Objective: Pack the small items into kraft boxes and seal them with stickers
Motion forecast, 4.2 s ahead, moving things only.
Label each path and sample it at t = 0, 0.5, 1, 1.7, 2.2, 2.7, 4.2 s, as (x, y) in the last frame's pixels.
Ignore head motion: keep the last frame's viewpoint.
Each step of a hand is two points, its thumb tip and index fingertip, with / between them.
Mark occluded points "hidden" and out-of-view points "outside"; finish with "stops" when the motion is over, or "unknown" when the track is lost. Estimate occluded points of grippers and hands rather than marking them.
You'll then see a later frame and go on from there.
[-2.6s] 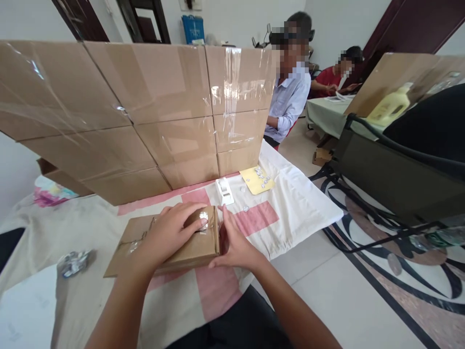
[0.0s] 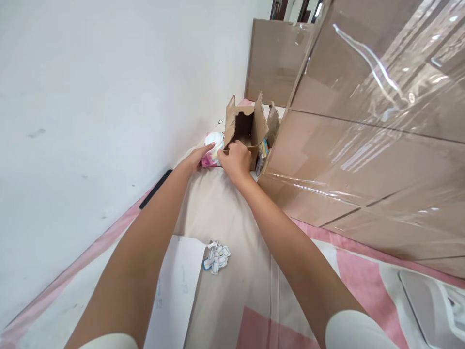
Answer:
long kraft box with torn flaps: (246, 132) (162, 75) hidden hidden hidden hidden hidden
pink and teal wipes pack: (213, 149) (142, 177) outside hidden hidden hidden hidden
left hand: (217, 141)/(216, 147) (134, 168)/(155, 163) outside unknown
right hand: (222, 150)/(226, 152) (178, 209)/(190, 206) unknown

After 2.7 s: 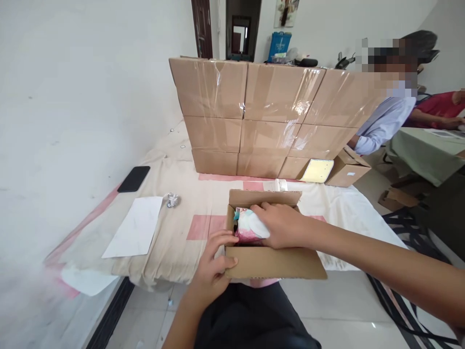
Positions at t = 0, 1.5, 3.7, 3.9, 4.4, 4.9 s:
long kraft box with torn flaps: (270, 240) (276, 230) (240, 190) (234, 191) stops
pink and teal wipes pack: (252, 226) (267, 231) hidden hidden hidden hidden
left hand: (230, 258)/(235, 264) (230, 248)/(237, 239) (283, 242)/(282, 250) (296, 238)/(281, 241) (285, 236)/(272, 241) (283, 233)/(272, 239)
right hand: (261, 243)/(255, 218) (312, 225)/(308, 208) (273, 187)/(263, 187) (285, 182)/(279, 175) (285, 190)/(286, 197) (286, 191)/(289, 196)

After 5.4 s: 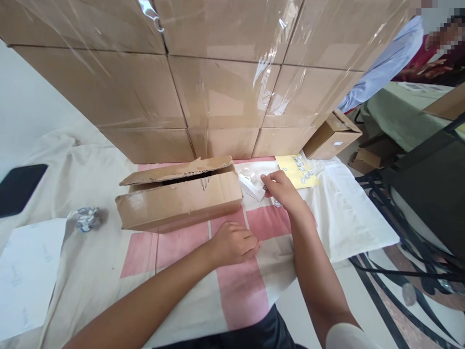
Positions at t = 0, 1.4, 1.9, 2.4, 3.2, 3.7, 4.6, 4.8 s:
right hand: (259, 176)/(266, 190) (259, 173)/(264, 183) (256, 174)/(264, 186) (255, 175)/(264, 184) (264, 168)/(263, 178) (259, 172)/(261, 179) (265, 173)/(266, 168) (262, 175)/(266, 170)

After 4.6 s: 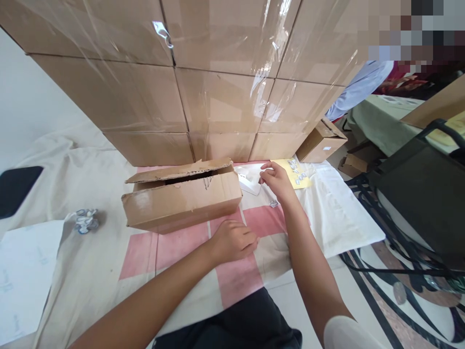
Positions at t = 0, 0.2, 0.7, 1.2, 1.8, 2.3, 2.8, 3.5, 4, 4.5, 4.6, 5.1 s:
right hand: (261, 175)/(262, 170) (259, 177)/(262, 172) (260, 175)/(266, 174) (262, 176)/(266, 173) (260, 176)/(266, 169) (264, 178)/(266, 171) (265, 177)/(269, 172) (265, 185)/(265, 186) (263, 184)/(271, 188) (263, 183)/(269, 187) (263, 183)/(268, 186) (261, 180)/(269, 185)

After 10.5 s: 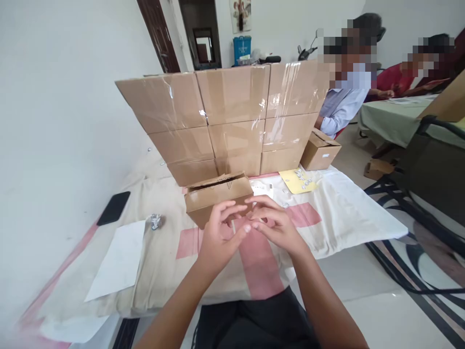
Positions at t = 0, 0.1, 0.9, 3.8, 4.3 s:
left hand: (245, 224)/(235, 207) (238, 228)/(227, 214) (179, 194)/(178, 185) unknown
right hand: (252, 223)/(250, 225) (244, 231)/(239, 232) (207, 195)/(208, 180) unknown

